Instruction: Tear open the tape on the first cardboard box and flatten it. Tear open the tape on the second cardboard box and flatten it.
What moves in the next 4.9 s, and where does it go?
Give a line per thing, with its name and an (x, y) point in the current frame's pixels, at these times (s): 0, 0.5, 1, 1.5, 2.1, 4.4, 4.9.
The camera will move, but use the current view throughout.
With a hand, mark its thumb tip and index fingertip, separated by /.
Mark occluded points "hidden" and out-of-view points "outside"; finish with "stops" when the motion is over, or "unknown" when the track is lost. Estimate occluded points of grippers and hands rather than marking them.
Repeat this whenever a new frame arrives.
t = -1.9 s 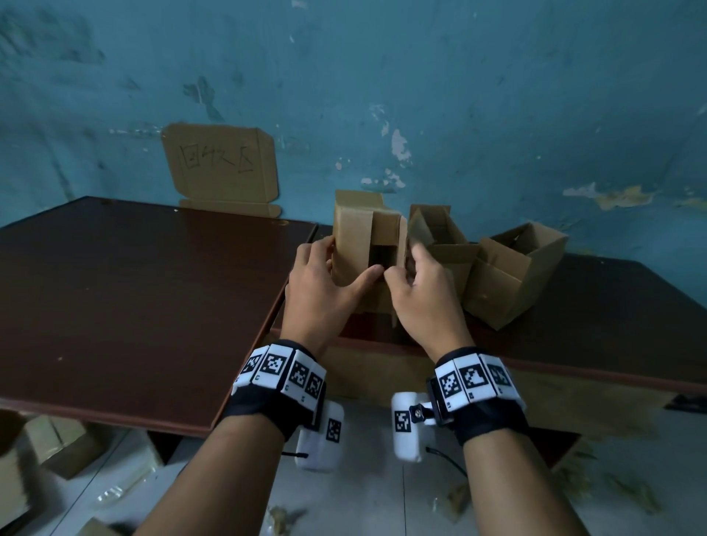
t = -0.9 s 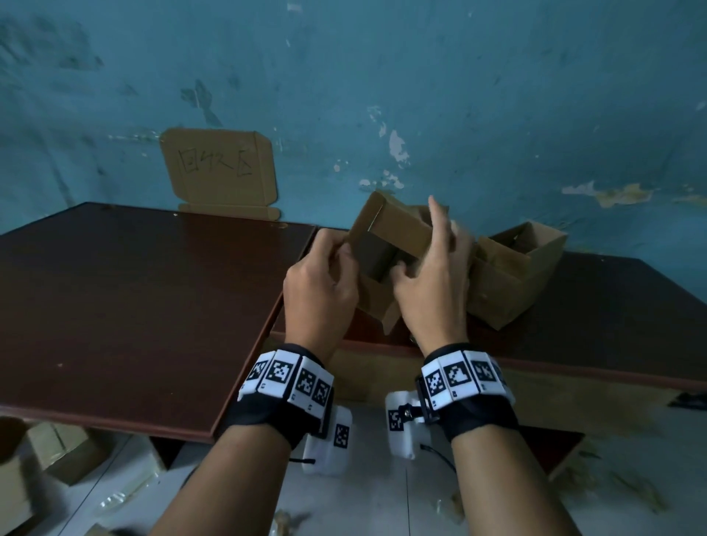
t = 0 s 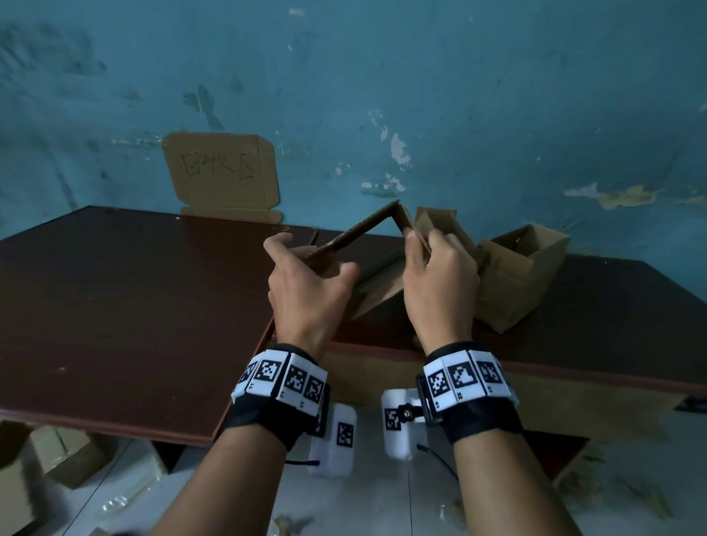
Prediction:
small brown cardboard box: (372, 256) (395, 249) (380, 233) (365, 248) (348, 248) (209, 246) (213, 238)
left hand: (348, 260)/(297, 234) (319, 250)/(332, 231) (329, 251)/(337, 228) (354, 218)/(361, 214) (329, 242)/(335, 228) unknown
right hand: (413, 232)/(414, 254) (448, 224)/(440, 251) (418, 213)/(437, 194) (381, 217)/(360, 206) (351, 255)/(358, 207) (215, 262)/(222, 263) unknown

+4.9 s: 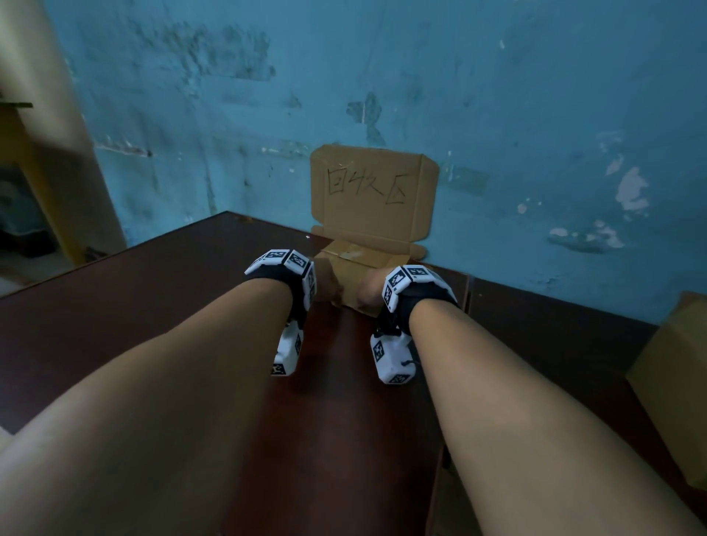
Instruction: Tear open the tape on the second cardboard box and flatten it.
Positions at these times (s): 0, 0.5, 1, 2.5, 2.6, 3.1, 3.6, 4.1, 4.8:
small brown cardboard box: (354, 276) (360, 267) (352, 261) (359, 280) stops
narrow cardboard box with clear tape: (676, 381) (676, 381) (676, 381) (693, 375) (686, 369) (627, 333) (621, 309) (639, 351) (645, 373)

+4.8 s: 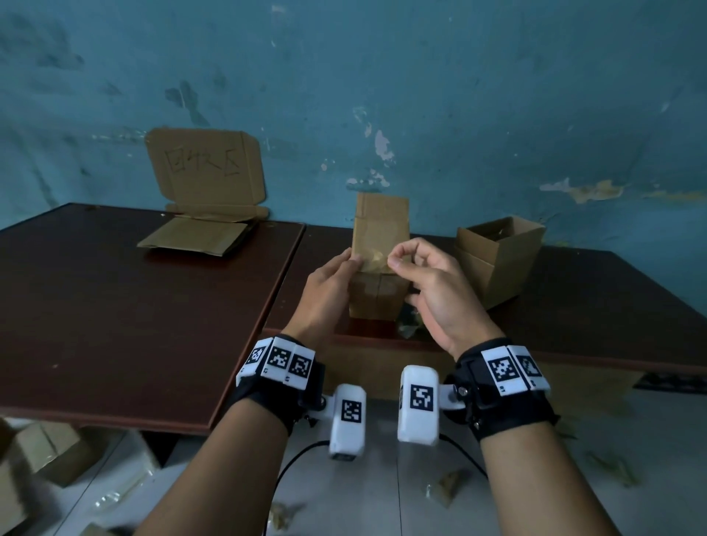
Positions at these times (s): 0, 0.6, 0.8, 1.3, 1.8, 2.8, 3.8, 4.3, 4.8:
narrow cardboard box with clear tape: (380, 254) (383, 251) (385, 247) (385, 233) (385, 229) (391, 222) (385, 227) (382, 227) (397, 225)
left hand: (356, 257)/(363, 250) (375, 283)/(376, 252) (379, 285)/(358, 252) (374, 263)/(354, 279) (369, 266)/(358, 276) (364, 279)/(347, 283) (357, 273)/(344, 285) (342, 265)/(339, 270) (374, 260)/(361, 273)
right hand: (390, 259)/(391, 262) (381, 278)/(385, 267) (382, 280)/(395, 261) (372, 268)/(414, 248) (381, 267)/(415, 246) (382, 251)/(415, 216) (377, 257)/(416, 220) (374, 257)/(412, 221) (397, 252)/(420, 224)

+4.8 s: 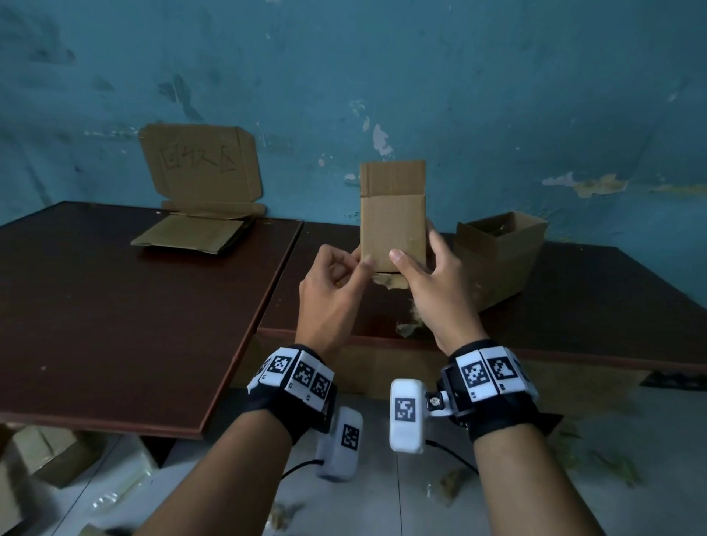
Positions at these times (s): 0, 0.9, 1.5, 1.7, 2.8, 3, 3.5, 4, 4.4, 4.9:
narrow cardboard box with clear tape: (393, 221) (396, 219) (409, 218) (410, 218) (380, 216) (384, 218) (381, 210) (393, 206) (396, 202) (398, 209)
left hand: (369, 257)/(356, 271) (345, 266)/(339, 267) (372, 264)/(359, 271) (377, 276)/(363, 284) (371, 264)/(351, 256) (378, 267)/(351, 252) (382, 262)/(352, 234) (385, 269)/(358, 230) (375, 268)/(358, 231) (368, 276)/(351, 232)
right hand: (393, 248)/(417, 219) (394, 246)/(420, 221) (406, 243)/(421, 230) (403, 241)/(424, 227) (399, 259)/(415, 230) (403, 265)/(416, 231) (396, 264)/(407, 235) (398, 256)/(404, 242) (393, 257)/(403, 242) (398, 265)/(396, 256)

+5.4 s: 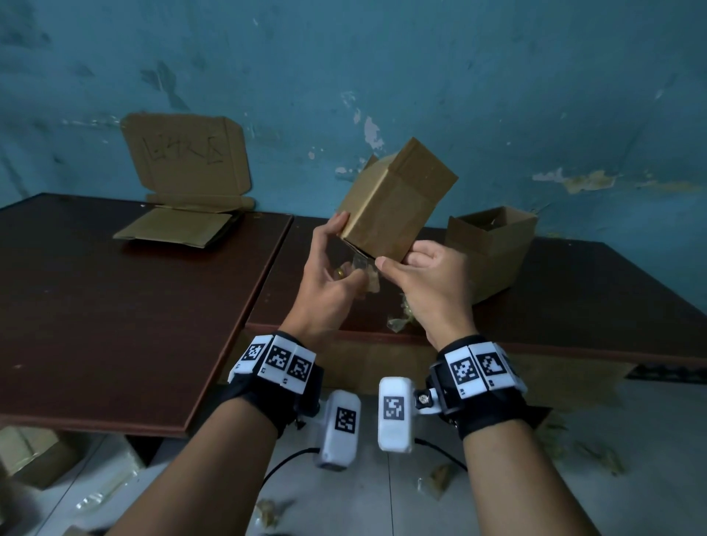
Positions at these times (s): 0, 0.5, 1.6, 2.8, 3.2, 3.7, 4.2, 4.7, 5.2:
narrow cardboard box with clear tape: (395, 202) (401, 203) (385, 208) (372, 218) (371, 221) (362, 232) (362, 241) (357, 242) (356, 239)
left hand: (367, 274)/(350, 221) (376, 280)/(359, 221) (374, 273)/(351, 238) (366, 260)/(348, 246) (356, 249)/(341, 238) (355, 248)/(341, 236) (352, 258)/(345, 232) (351, 259)/(342, 235) (352, 260)/(341, 239)
right hand: (377, 261)/(387, 257) (389, 263)/(411, 241) (405, 250)/(402, 239) (408, 247)/(404, 229) (410, 249)/(397, 252) (392, 257)/(403, 250) (404, 249)/(403, 245) (405, 253)/(401, 248) (386, 267)/(379, 264)

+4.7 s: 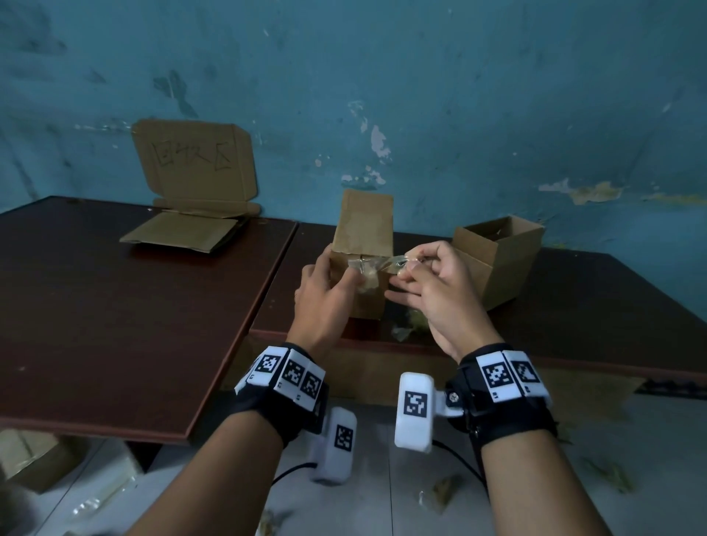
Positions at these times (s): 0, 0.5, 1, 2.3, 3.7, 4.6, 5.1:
narrow cardboard box with clear tape: (363, 250) (362, 247) (364, 246) (356, 242) (374, 230) (381, 238) (380, 257)
left hand: (357, 267)/(348, 242) (358, 268)/(347, 246) (356, 265)/(338, 238) (365, 269)/(344, 257) (369, 258)/(350, 232) (394, 267)/(361, 290) (390, 272)/(356, 292)
right hand: (411, 262)/(408, 257) (392, 276)/(385, 273) (387, 283)/(377, 282) (366, 277)/(366, 262) (378, 264)/(395, 260) (406, 263)/(426, 247) (402, 270)/(418, 258)

